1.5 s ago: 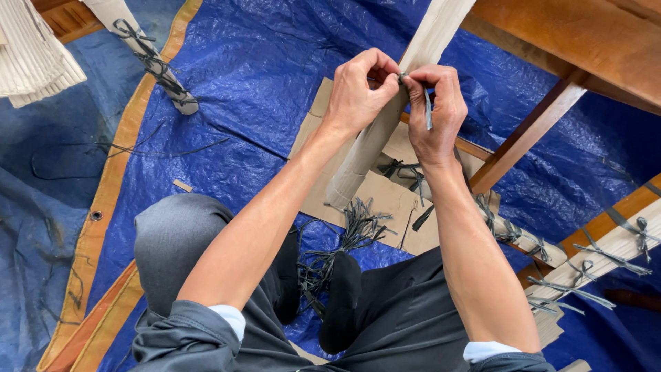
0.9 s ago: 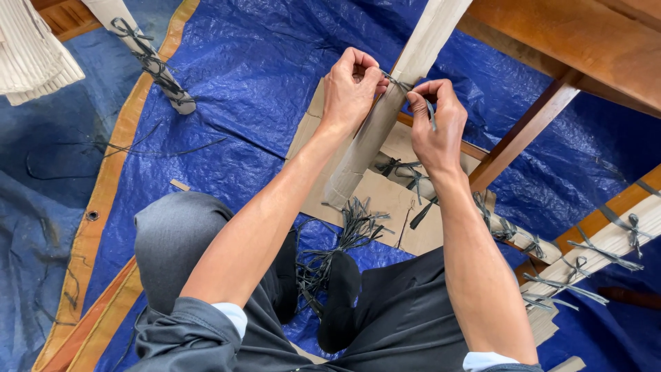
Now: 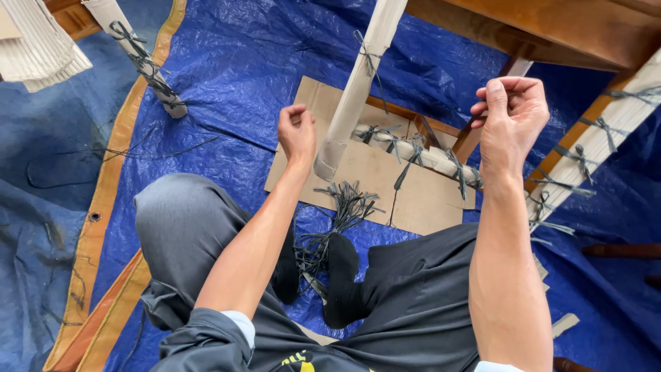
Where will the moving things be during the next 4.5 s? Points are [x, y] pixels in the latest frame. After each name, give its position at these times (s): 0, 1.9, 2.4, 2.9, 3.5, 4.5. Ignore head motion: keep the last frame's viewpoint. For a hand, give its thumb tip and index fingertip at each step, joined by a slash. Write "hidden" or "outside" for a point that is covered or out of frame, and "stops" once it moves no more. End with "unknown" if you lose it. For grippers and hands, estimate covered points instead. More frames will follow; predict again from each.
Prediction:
bundle of dark plastic ties: [337, 227] [354, 233] [354, 223] [333, 212] [349, 211] [327, 208]
left hand: [308, 112]/[305, 108] [346, 259]/[346, 252] [349, 261]/[351, 254] [338, 238]/[338, 230] [318, 191]/[317, 184] [310, 180]/[312, 183]

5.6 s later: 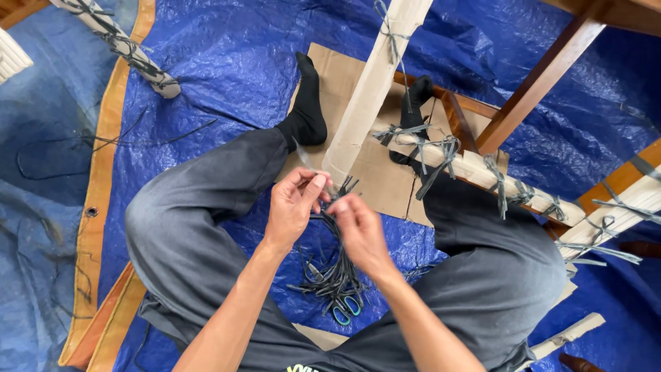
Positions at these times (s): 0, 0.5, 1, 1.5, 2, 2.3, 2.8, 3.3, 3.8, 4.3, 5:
dark plastic tie strip: [327, 192] [384, 84] [368, 62] [375, 74] [381, 93] [375, 96] [369, 91] [384, 82] [373, 74] [371, 71] [383, 66]
left hand: [319, 179]/[325, 179] [347, 66]/[357, 73] [339, 40]/[356, 42] [366, 62]/[366, 46] [390, 121]/[397, 107] [398, 136]/[407, 119] [386, 55]/[389, 38] [384, 73]/[375, 97] [341, 50]/[346, 56] [329, 46]/[332, 53] [389, 52]/[385, 43]
right hand: [341, 203]/[335, 213] [422, 81]/[413, 84] [435, 77]/[424, 69] [406, 89]/[398, 79] [389, 70]/[388, 68] [379, 76]/[380, 76] [375, 88]/[372, 79] [385, 87]/[392, 81] [392, 87]/[399, 85] [405, 72]/[408, 78] [374, 78]/[381, 63]

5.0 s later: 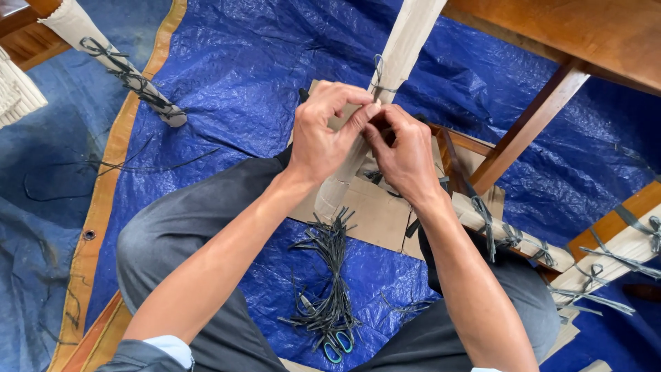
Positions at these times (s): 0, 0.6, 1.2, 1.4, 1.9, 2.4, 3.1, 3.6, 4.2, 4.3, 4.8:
bundle of dark plastic ties: [336, 277] [336, 277] [336, 277] [336, 277] [336, 277] [339, 268] [337, 280] [332, 305] stops
dark plastic tie strip: hidden hidden hidden hidden hidden hidden [299, 214] [309, 203] [325, 223] [330, 219] [354, 206]
left hand: [375, 107]/[371, 99] [365, 125]/[361, 115] [362, 118]/[361, 110] [348, 106]/[345, 101] [300, 194]/[298, 194] [307, 249]/[306, 235] [282, 191]/[283, 193] [296, 218]/[296, 216] [299, 214]/[297, 213] [300, 215]/[298, 214] [342, 190]/[333, 163]
right hand: [362, 127]/[369, 113] [371, 122]/[374, 111] [373, 120]/[382, 118] [377, 128]/[385, 127] [448, 199]/[445, 203] [332, 263]/[351, 259] [338, 275]/[346, 273] [334, 248]/[346, 234] [359, 234]/[354, 243] [374, 233]/[365, 240] [370, 227]/[361, 228]

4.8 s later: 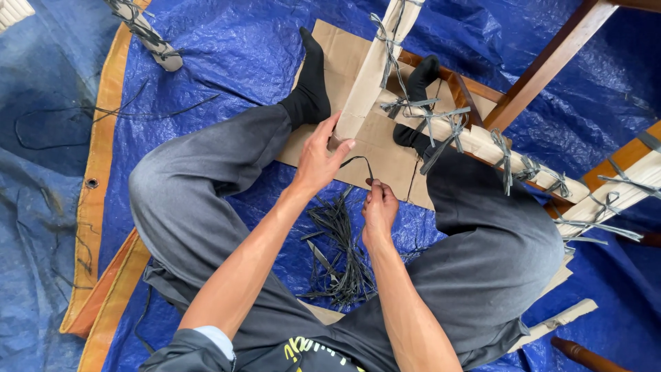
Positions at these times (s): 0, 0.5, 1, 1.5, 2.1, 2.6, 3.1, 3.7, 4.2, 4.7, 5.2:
dark plastic tie strip: [359, 160] [351, 110] [352, 123] [334, 108] [343, 149] [354, 153] [337, 150] [341, 145] [345, 155] [349, 141] [347, 142]
left hand: [350, 139]/[340, 110] [352, 146]/[342, 115] [350, 146]/[339, 116] [336, 112]/[343, 112] [335, 144]/[331, 141] [346, 157]/[346, 150] [335, 169]/[334, 163] [335, 132]/[338, 127] [347, 142]/[336, 157] [317, 124]/[323, 127] [304, 109]/[307, 114]
right hand: [376, 181]/[366, 182] [370, 121]/[358, 126] [347, 130]/[349, 122] [346, 133]/[353, 120] [365, 158]/[357, 150] [362, 158]/[361, 150] [347, 146]/[347, 133] [346, 153]/[343, 145] [349, 157]/[353, 152] [366, 151]/[364, 153] [373, 151]/[370, 152]

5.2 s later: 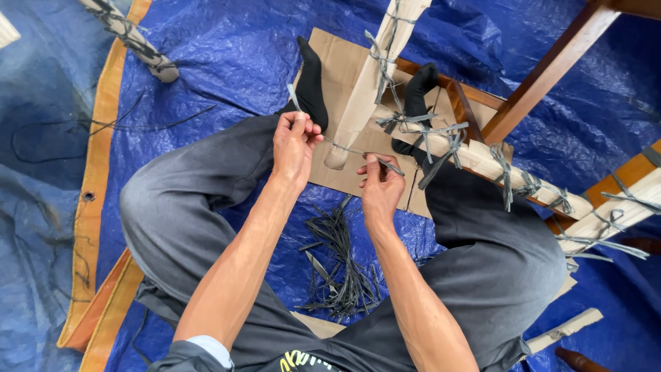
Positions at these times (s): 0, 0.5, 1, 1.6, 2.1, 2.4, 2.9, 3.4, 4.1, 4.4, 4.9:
left hand: [300, 115]/[303, 120] [300, 123]/[302, 127] [298, 125]/[301, 129] [342, 141]/[338, 137] [334, 151]/[337, 135] [332, 150]/[335, 138] [337, 151]/[335, 144] [332, 148]/[333, 141] [338, 155]/[334, 149] [334, 155]/[330, 150] [332, 156]/[332, 150]
right hand: [370, 156]/[367, 157] [351, 157]/[349, 152] [346, 150]/[348, 148] [339, 154]/[340, 143] [344, 146]/[345, 145] [346, 144]/[347, 142] [347, 141]/[352, 137] [339, 155]/[343, 149] [346, 153]/[341, 154] [346, 148]/[342, 151] [352, 148]/[351, 152]

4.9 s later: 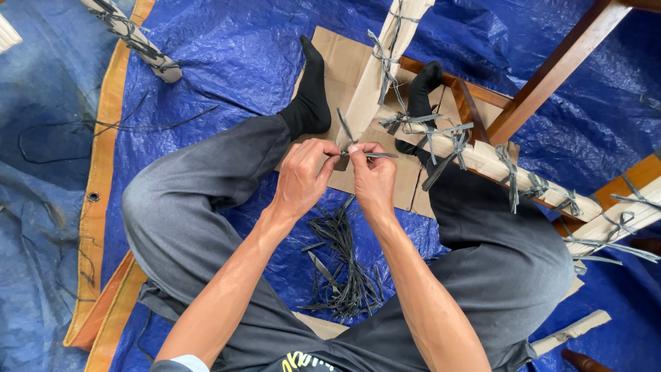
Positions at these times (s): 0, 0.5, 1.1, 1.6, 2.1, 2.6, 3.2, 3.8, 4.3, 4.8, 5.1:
bundle of dark plastic ties: [343, 260] [343, 260] [343, 260] [343, 260] [343, 260] [345, 251] [334, 234] [335, 231] [333, 230] [334, 253] [325, 266]
dark plastic tie strip: hidden hidden hidden hidden hidden hidden hidden hidden [314, 178] [289, 169] [300, 189]
left hand: [334, 157]/[334, 151] [329, 150]/[324, 145] [337, 158]/[331, 144] [331, 157]/[330, 149] [323, 146]/[322, 142] [310, 189]/[309, 182] [305, 171]/[305, 174] [320, 177]/[315, 175] [310, 169]/[308, 170] [241, 135]/[247, 137] [266, 157]/[273, 160]
right hand: [354, 149]/[353, 152] [369, 152]/[365, 156] [366, 148]/[366, 147] [359, 145]/[360, 146] [367, 155]/[364, 159] [346, 233]/[364, 227] [324, 220]/[335, 211] [328, 213]/[335, 212] [328, 212]/[331, 215] [334, 244]/[339, 241] [325, 219]/[333, 199]

